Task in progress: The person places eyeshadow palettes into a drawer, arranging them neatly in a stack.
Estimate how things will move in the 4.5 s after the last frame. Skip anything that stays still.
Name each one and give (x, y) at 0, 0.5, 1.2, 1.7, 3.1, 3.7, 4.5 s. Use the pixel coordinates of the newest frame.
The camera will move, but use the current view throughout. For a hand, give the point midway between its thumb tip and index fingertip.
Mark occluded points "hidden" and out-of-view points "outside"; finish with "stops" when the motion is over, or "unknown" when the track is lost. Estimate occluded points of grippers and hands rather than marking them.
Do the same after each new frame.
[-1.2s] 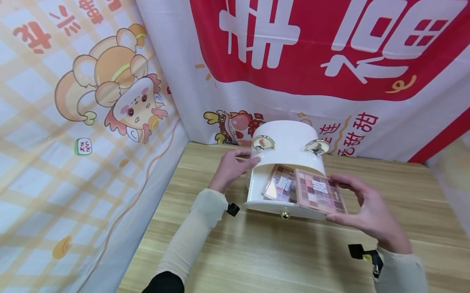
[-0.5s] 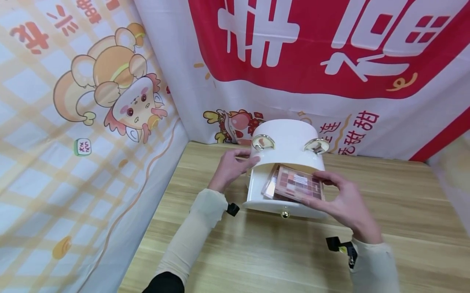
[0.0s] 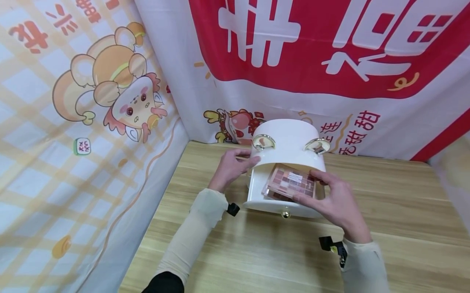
white drawer with gold knob: (286, 203) (286, 203) (286, 203) (286, 203) (288, 203) (287, 203) (288, 191)
right hand: (299, 184) (305, 178) (322, 196) (322, 208) (284, 219) (282, 217) (282, 204)

